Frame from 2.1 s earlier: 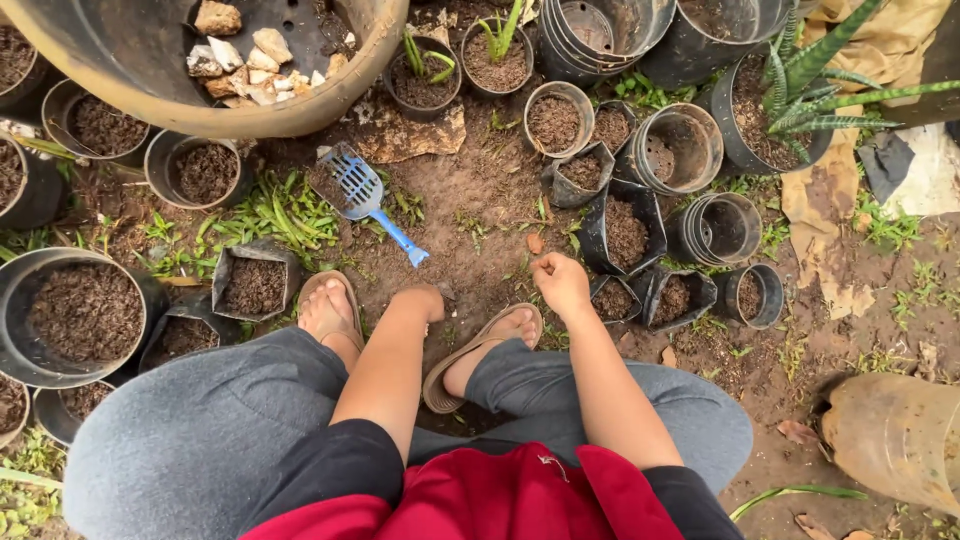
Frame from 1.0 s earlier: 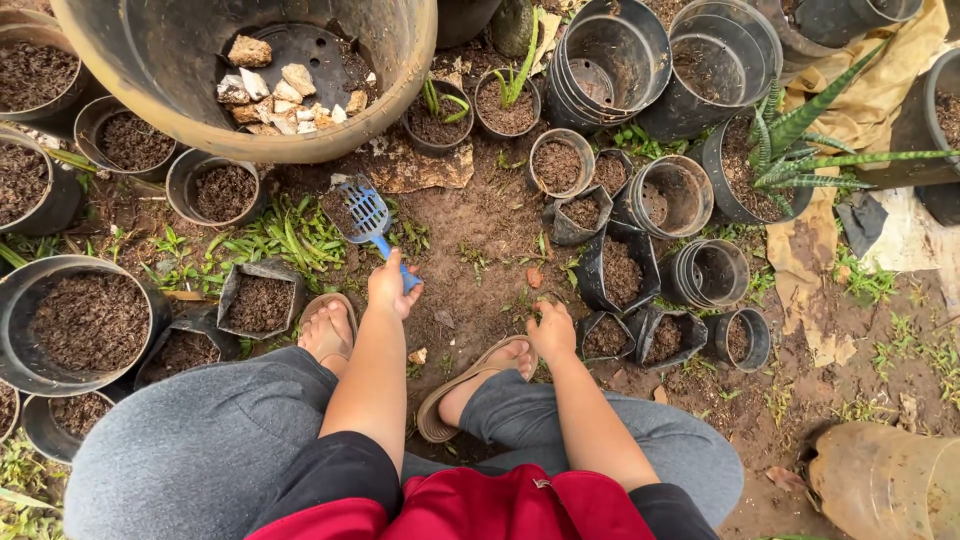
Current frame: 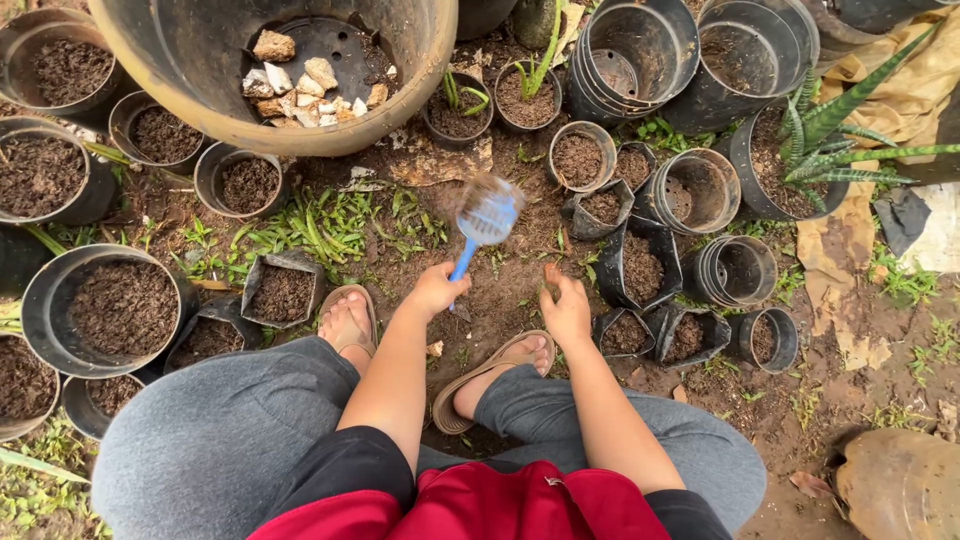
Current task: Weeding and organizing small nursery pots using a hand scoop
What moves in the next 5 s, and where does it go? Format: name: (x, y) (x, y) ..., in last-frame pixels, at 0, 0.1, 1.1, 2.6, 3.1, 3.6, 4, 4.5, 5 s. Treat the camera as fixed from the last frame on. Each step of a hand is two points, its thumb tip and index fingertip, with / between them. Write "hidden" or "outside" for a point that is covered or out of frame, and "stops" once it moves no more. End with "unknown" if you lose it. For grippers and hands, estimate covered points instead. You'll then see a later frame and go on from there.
blue slotted plastic scoop: (480, 228) (498, 241) (484, 279) (475, 259) (469, 259) (472, 272) (475, 270) (459, 227) (460, 227)
left hand: (470, 282)/(468, 286) (473, 296)/(470, 293) (480, 294)/(483, 292) (463, 279)/(459, 274) (447, 278)/(447, 271) (463, 284)/(465, 278) (454, 288)/(460, 288) (433, 262)/(434, 241) (423, 262)/(428, 237)
right hand: (542, 292)/(549, 281) (536, 269)/(551, 251) (492, 248)/(503, 218) (492, 253)/(513, 227) (527, 233)/(524, 228) (471, 245)/(484, 192) (501, 222)/(494, 219) (528, 201)/(527, 192) (518, 216)/(522, 214)

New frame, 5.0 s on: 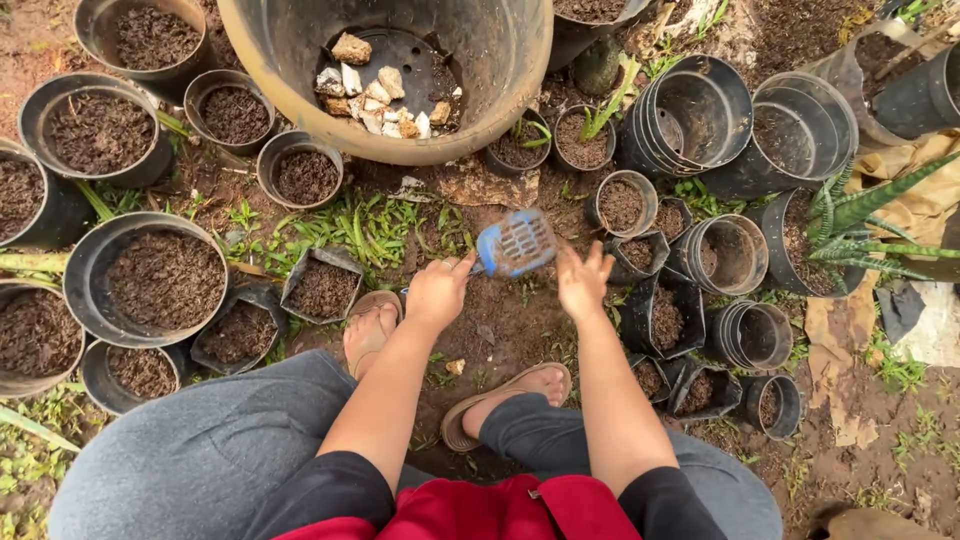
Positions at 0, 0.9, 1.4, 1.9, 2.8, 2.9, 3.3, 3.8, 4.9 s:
blue slotted plastic scoop: (504, 251) (492, 264) (488, 257) (488, 247) (503, 259) (506, 259) (450, 246) (431, 250) (431, 249)
left hand: (463, 279)/(471, 255) (465, 283)/(469, 271) (462, 280)/(460, 266) (461, 276)/(465, 262) (457, 279)/(463, 265) (461, 281)/(466, 266) (436, 276)/(434, 273) (430, 282)/(417, 266) (480, 322)/(478, 309)
right hand: (561, 250)/(561, 247) (505, 286)/(505, 279) (571, 258)/(565, 243) (535, 272)/(531, 250) (563, 273)/(546, 234) (564, 272)/(547, 238) (551, 305)/(552, 306) (530, 313)/(532, 305) (534, 308)/(528, 287)

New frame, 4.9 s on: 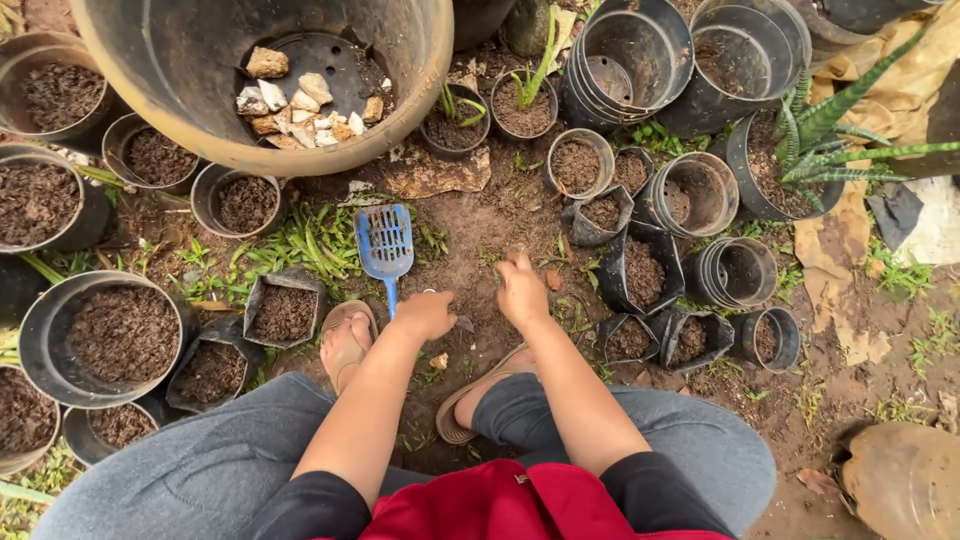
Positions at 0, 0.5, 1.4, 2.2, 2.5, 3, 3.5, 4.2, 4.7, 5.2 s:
large pot with stones inside: (267, 51) (267, 51) (267, 51) (267, 51) (259, 31) (262, 21) outside outside (276, 3) (317, 35)
left hand: (454, 314)/(452, 300) (459, 318)/(454, 305) (454, 314)/(453, 298) (426, 240)/(420, 234) (302, 143)/(297, 177) (358, 119)/(345, 167) (289, 117)/(283, 133) (278, 114)/(279, 129) (273, 145)/(276, 170) (537, 317)/(533, 306)
right hand: (505, 288)/(496, 268) (522, 288)/(507, 268) (498, 286)/(505, 287) (518, 292)/(524, 263) (510, 263)/(516, 237) (531, 301)/(543, 263) (518, 321)/(517, 290) (516, 317)/(517, 287) (530, 326)/(531, 301) (585, 283)/(582, 264)

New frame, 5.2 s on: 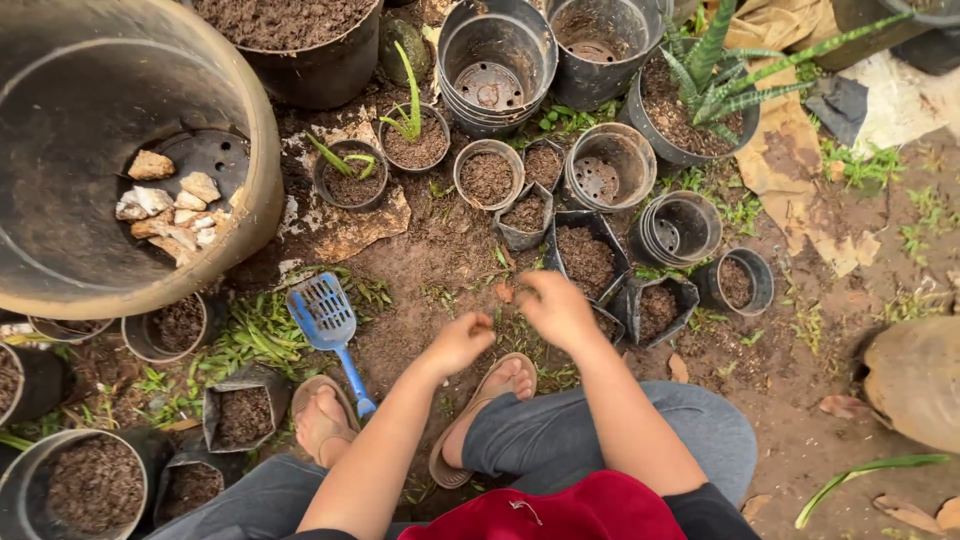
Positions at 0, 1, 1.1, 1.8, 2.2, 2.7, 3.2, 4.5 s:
left hand: (496, 337)/(492, 325) (469, 319)/(468, 313) (468, 316)/(465, 310) (453, 322)/(452, 315) (449, 322)/(449, 316) (452, 328)/(450, 322) (450, 322)/(449, 315) (504, 340)/(502, 325)
right hand: (521, 295)/(517, 275) (689, 153)/(669, 170) (686, 150)/(679, 160) (730, 179)/(722, 188) (722, 171)/(718, 175) (713, 172)/(722, 169) (724, 164)/(723, 180) (657, 312)/(662, 313)

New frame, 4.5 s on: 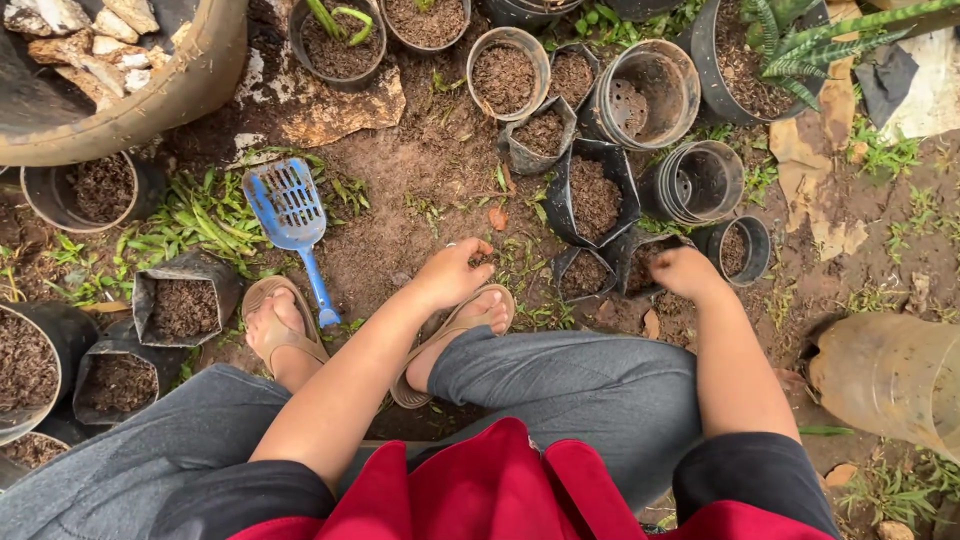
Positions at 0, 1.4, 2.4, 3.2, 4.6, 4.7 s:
small round black pot with soil: (737, 249) (737, 249) (737, 249) (734, 247) (536, 243) (510, 239)
left hand: (489, 272)/(488, 255) (489, 274)/(489, 258) (486, 278)/(484, 262) (486, 275)/(485, 261) (508, 272)/(491, 213) (469, 260)/(463, 209)
right hand: (648, 267)/(650, 268) (640, 254)/(642, 253) (657, 256)/(659, 237) (742, 271)/(741, 284) (585, 226)/(584, 211) (556, 227)/(556, 212)

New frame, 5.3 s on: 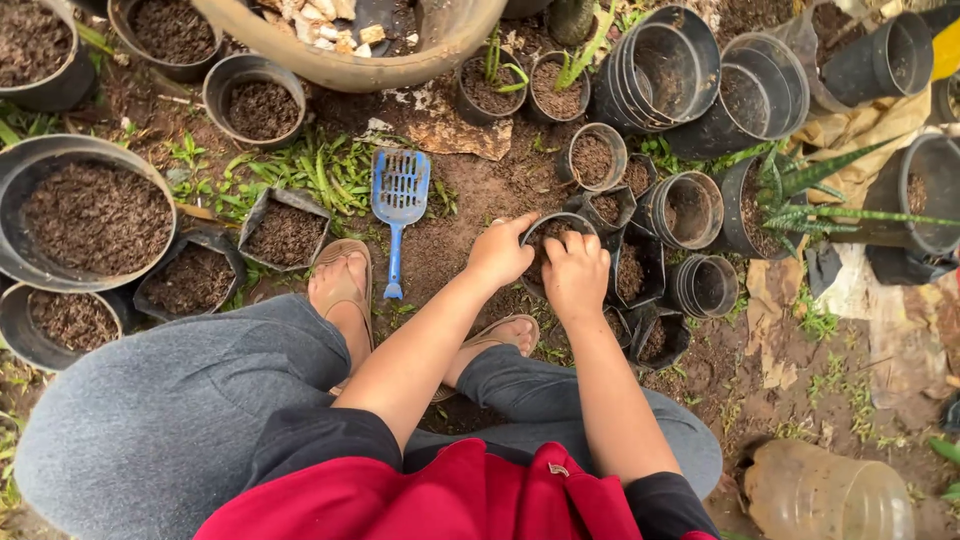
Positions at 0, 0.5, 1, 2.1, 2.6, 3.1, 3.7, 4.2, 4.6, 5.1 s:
small round black pot with soil: (558, 247) (547, 247) (525, 263) (491, 269) (481, 269) (475, 263) (476, 257) (474, 256) (475, 263) (471, 264)
left hand: (528, 245)/(534, 215) (522, 247)/(524, 220) (501, 250)/(509, 227) (465, 259)/(472, 237) (461, 253)/(466, 232) (453, 239)/(463, 233) stops
right hand: (549, 262)/(548, 245) (549, 251)/(550, 238) (544, 272)/(548, 267) (498, 284)/(495, 284) (495, 276)/(489, 272) (524, 208)/(530, 196) (512, 229)/(508, 215) (525, 228)/(522, 217) (538, 235)/(534, 222) (484, 259)/(488, 253)

